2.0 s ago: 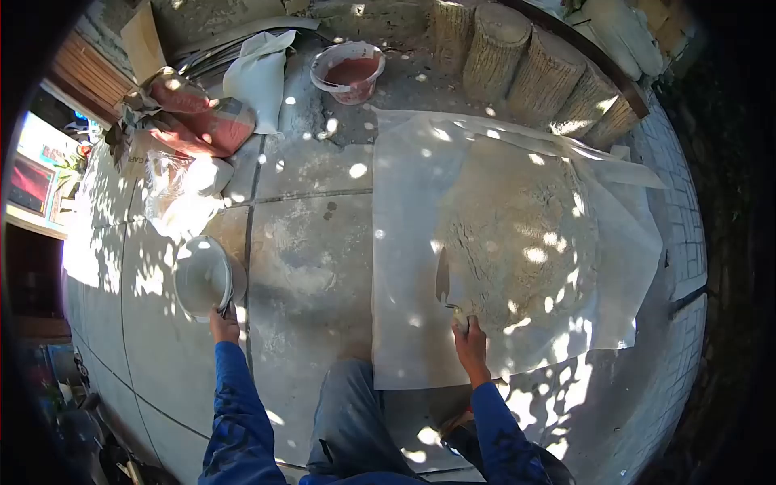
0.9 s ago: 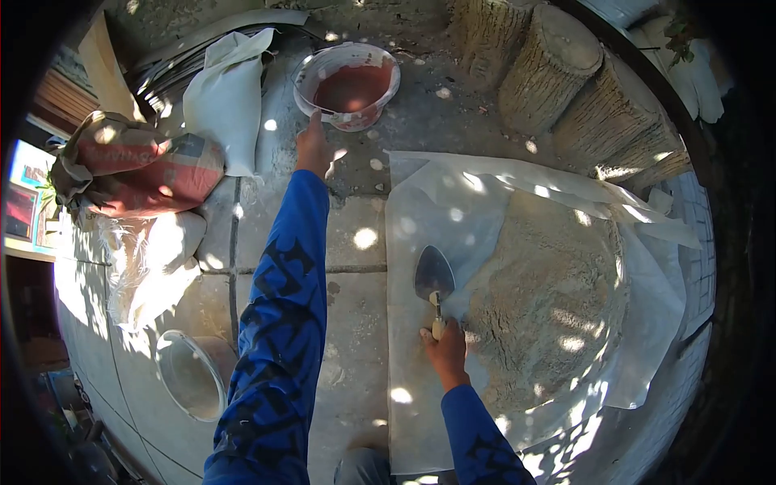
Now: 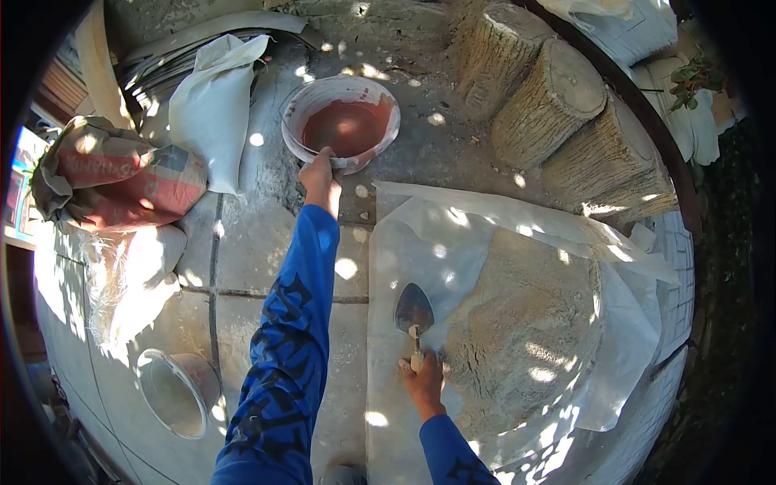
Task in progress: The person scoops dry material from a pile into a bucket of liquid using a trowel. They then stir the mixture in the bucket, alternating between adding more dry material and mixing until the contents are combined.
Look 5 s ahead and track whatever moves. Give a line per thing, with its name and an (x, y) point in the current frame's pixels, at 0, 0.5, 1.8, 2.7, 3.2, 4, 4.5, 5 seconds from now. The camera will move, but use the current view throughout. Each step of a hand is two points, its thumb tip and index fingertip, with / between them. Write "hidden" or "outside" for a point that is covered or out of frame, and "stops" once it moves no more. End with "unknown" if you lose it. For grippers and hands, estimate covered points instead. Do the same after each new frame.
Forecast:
metal trowel with wooden handle: (415, 315) (415, 313) (558, 411) (545, 405) (542, 412) (369, 442) (348, 438) (348, 432)
white bucket with red-stained interior: (341, 124) (311, 191) (349, 386) stops
left hand: (330, 147)/(327, 151) (290, 239)/(290, 238) (326, 421)/(326, 412) outside (301, 465)/(279, 454) (324, 475)/(286, 448) (324, 476)/(285, 449) unknown
right hand: (400, 364)/(423, 354) (401, 363)/(422, 354) (540, 425)/(546, 425) (534, 430)/(530, 425) (542, 435)/(535, 439) (404, 466)/(416, 459) (376, 456)/(394, 449) (380, 450)/(396, 440)

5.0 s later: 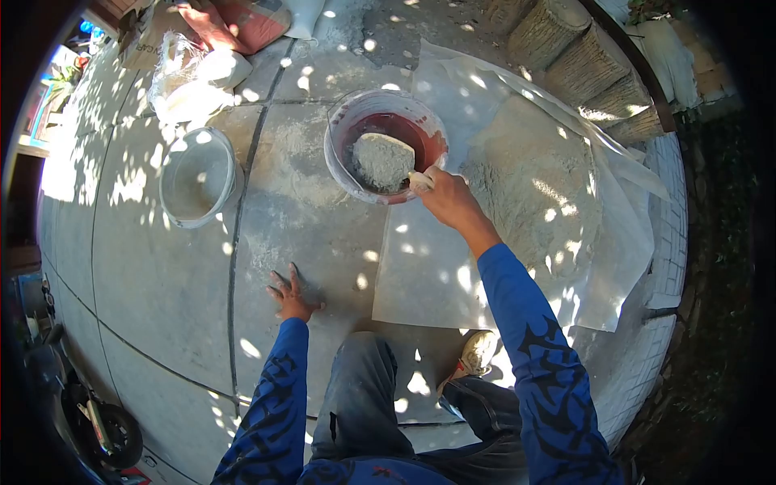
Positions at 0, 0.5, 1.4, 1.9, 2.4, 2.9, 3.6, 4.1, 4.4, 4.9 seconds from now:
metal trowel with wooden handle: (388, 161) (398, 152) (565, 261) (552, 235) (559, 225) (525, 200) (395, 153) (389, 157) (394, 145) (434, 145)
right hand: (415, 185)/(428, 186) (426, 188)/(424, 164) (560, 270)/(563, 276) (555, 255)/(548, 256) (563, 260)/(556, 260) (549, 243)/(539, 244) (418, 170)/(428, 185) (410, 172)/(425, 178) (412, 176)/(424, 171) (440, 212)/(454, 189)

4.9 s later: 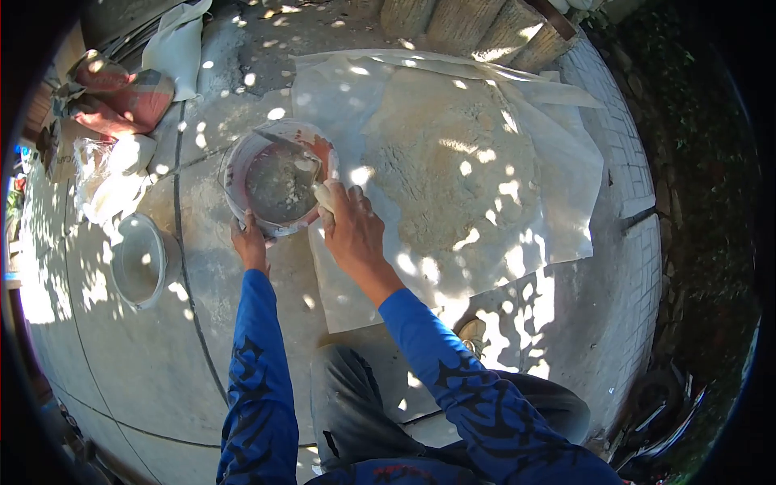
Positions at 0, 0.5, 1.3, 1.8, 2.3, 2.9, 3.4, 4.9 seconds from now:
metal trowel with wooden handle: (297, 155) (505, 238) (455, 203) (458, 200) (457, 188) (315, 172) (287, 188) (456, 155)
left hand: (250, 208)/(241, 210) (264, 221)/(254, 226) stops
right hand: (327, 214)/(332, 187) (497, 262)/(502, 263) (461, 224)/(458, 225) (471, 226)/(469, 228) (475, 221)/(471, 223) (356, 198)/(359, 197) (314, 210)/(326, 215) (454, 212)/(465, 203)

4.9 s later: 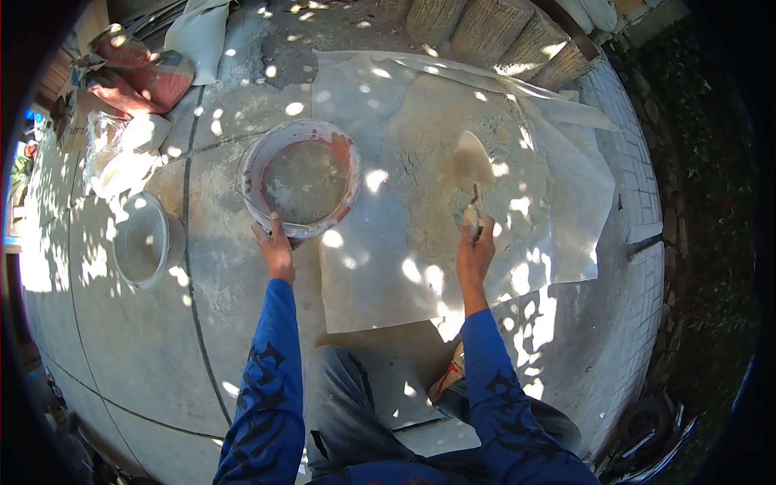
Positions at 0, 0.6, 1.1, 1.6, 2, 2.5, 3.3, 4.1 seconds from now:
metal trowel with wooden handle: (473, 166) (482, 204) (473, 186) (472, 181) (430, 163) (319, 168) (308, 175) (317, 158)
right hand: (466, 222)/(477, 214) (490, 213)/(493, 220) (482, 211)/(478, 219) (489, 217)/(486, 224) (462, 204)/(460, 215) (348, 191)/(360, 206) (332, 199)/(347, 201) (328, 204)/(333, 180)

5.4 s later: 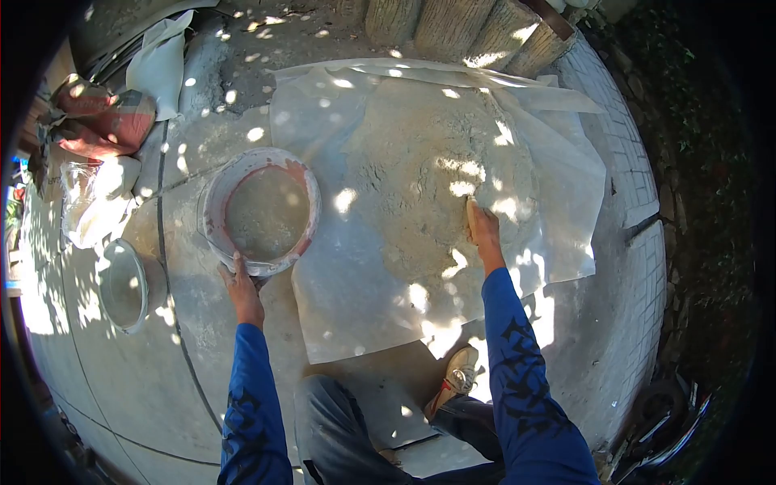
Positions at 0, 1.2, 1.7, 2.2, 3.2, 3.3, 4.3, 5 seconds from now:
metal trowel with wooden handle: (463, 184) (356, 180) (257, 211) (247, 222) (244, 209) (264, 193) (494, 235) (444, 205)
right hand: (473, 201)/(469, 211) (401, 216)/(407, 232) (286, 229)/(308, 240) (276, 234)/(301, 240) (279, 228)/(293, 216) (284, 233)/(292, 216) (477, 256)/(484, 258) (455, 238)/(450, 244)

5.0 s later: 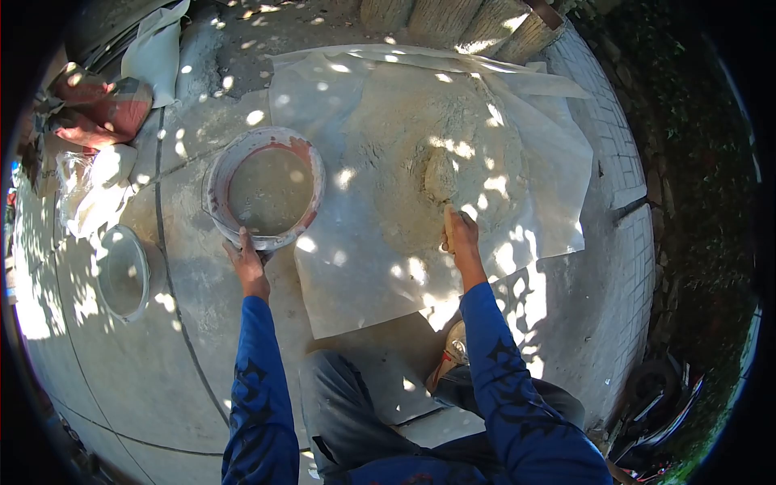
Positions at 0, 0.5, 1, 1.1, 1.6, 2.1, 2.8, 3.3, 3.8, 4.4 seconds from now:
metal trowel with wooden handle: (441, 179) (419, 162) (284, 172) (274, 175) (258, 196) (265, 165) (509, 171) (519, 182) (461, 175) (453, 158)
right hand: (452, 210)/(448, 216) (447, 197)/(446, 207) (322, 194)/(330, 201) (308, 190)/(322, 196) (287, 205)/(306, 211) (297, 191)/(308, 172) (504, 202)/(513, 203) (516, 199)/(518, 206) (473, 183)/(474, 191) (475, 192)/(471, 197)

